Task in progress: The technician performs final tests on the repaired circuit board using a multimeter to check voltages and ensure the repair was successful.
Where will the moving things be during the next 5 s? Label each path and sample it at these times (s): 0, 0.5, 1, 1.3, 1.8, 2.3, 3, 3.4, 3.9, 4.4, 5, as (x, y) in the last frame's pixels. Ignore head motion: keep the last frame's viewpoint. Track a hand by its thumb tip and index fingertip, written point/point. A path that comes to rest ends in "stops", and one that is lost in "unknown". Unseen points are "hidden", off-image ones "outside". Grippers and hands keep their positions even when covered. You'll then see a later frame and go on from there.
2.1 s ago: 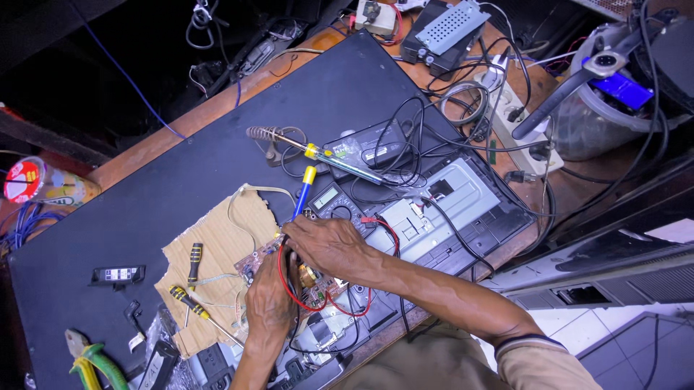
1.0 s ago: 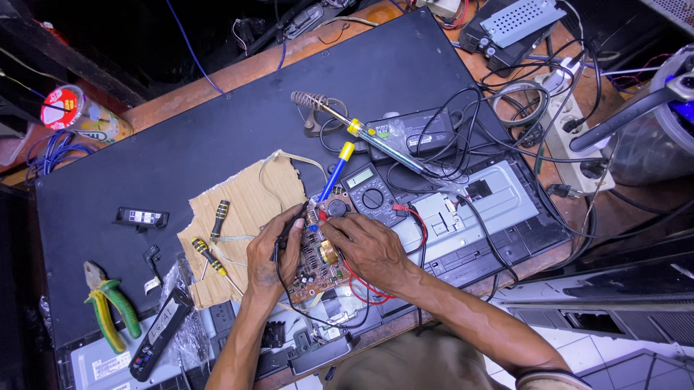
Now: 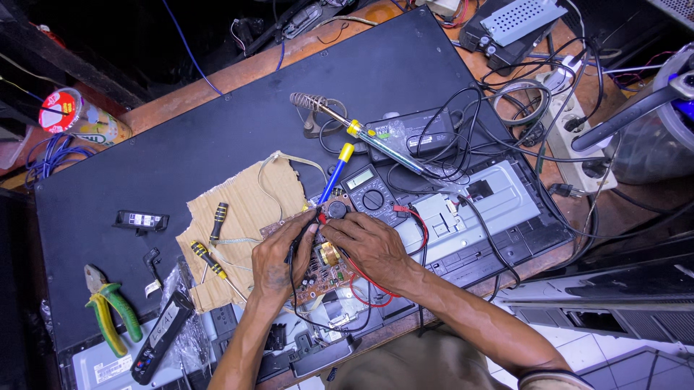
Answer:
red multimeter probe: (330, 227) (331, 227) (330, 227) (330, 228) (330, 228) (349, 227) (348, 229) (339, 234) (341, 235) (345, 230) (344, 228)
black multimeter probe: (303, 230) (307, 229) (308, 229) (308, 230) (307, 232) (290, 241) (298, 255) (301, 257) (303, 257) (299, 252) (296, 231)
left hand: (315, 231)/(319, 220) (318, 230)/(322, 220) (317, 231)/(322, 222) (317, 231)/(322, 222) (316, 233)/(320, 223) (301, 245)/(303, 230) (307, 261)/(307, 248) (311, 262)/(312, 251) (311, 261)/(312, 249) (317, 251)/(313, 240) (322, 237)/(305, 214)
right hand: (340, 247)/(325, 238) (341, 247)/(326, 239) (341, 249)/(325, 240) (342, 250)/(325, 240) (340, 249)/(325, 239) (350, 239)/(340, 231) (346, 233)/(343, 230) (334, 239)/(330, 237) (334, 241)/(329, 237) (343, 241)/(330, 234) (345, 242)/(333, 234)

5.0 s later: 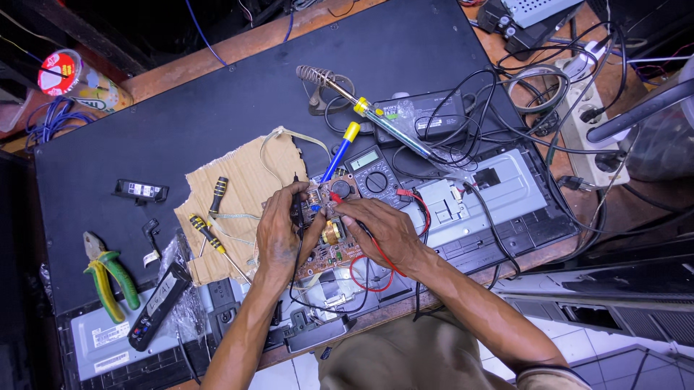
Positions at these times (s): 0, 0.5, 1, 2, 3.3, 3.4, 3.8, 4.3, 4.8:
black multimeter probe: (297, 209) (290, 215) (289, 228) stops
left hand: (322, 216)/(307, 192) (298, 214)/(304, 191) (296, 229)/(304, 214) (302, 232)/(311, 221) (308, 234)/(311, 228) (309, 237)/(311, 231) (306, 233)/(312, 226) stops
right hand: (346, 222)/(334, 213) (340, 222)/(332, 214) (330, 220)/(325, 217) (332, 222)/(329, 219) (342, 216)/(335, 211) (342, 215)/(335, 211) (340, 215)/(332, 210) (338, 220)/(331, 214) (337, 220)/(330, 215)

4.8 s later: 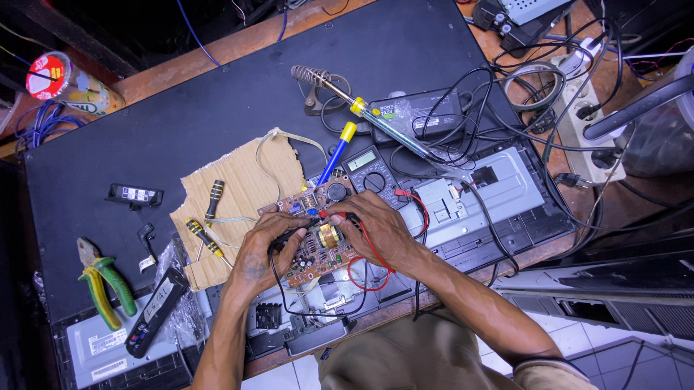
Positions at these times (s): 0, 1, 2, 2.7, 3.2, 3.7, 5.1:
right hand: (336, 222)/(329, 217) (337, 221)/(326, 215) (337, 218)/(330, 214) (343, 219)/(335, 216) (341, 219)/(334, 216) (343, 215)/(340, 211) (343, 213)/(342, 213)

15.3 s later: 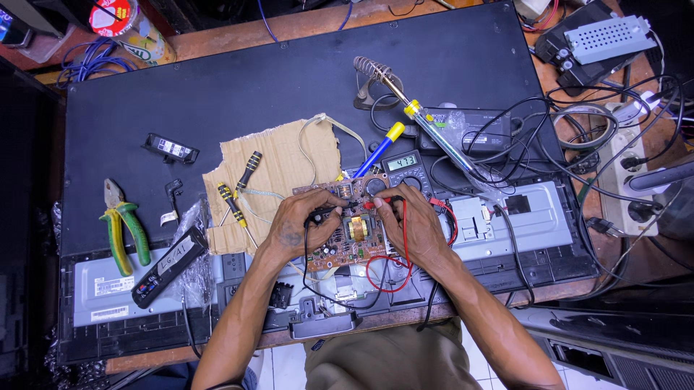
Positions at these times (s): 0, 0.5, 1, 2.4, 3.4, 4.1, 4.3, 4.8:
brown circuit board: (346, 225) (346, 225) (346, 225) (348, 225) (328, 218) (317, 201) stops
red multimeter probe: (382, 203) (382, 202) (382, 202) (403, 224) (390, 194) (404, 196) (400, 198) (398, 198)
black multimeter probe: (322, 213) (322, 213) (322, 213) (330, 217) (328, 209) (304, 204) (311, 205) (311, 203)
left hand: (339, 215)/(344, 213) (339, 214)/(344, 211) (339, 214)/(343, 212) (344, 216)/(353, 211) (348, 248)/(346, 222) (332, 240)/(325, 218) (336, 242)/(330, 220) (339, 240)/(326, 220)
right hand: (377, 206)/(376, 205) (376, 206)/(375, 205) (377, 206)/(374, 206) (390, 215)/(379, 204) (369, 219)/(377, 203) (368, 246)/(397, 204) (367, 244)/(392, 206) (369, 244)/(390, 208)

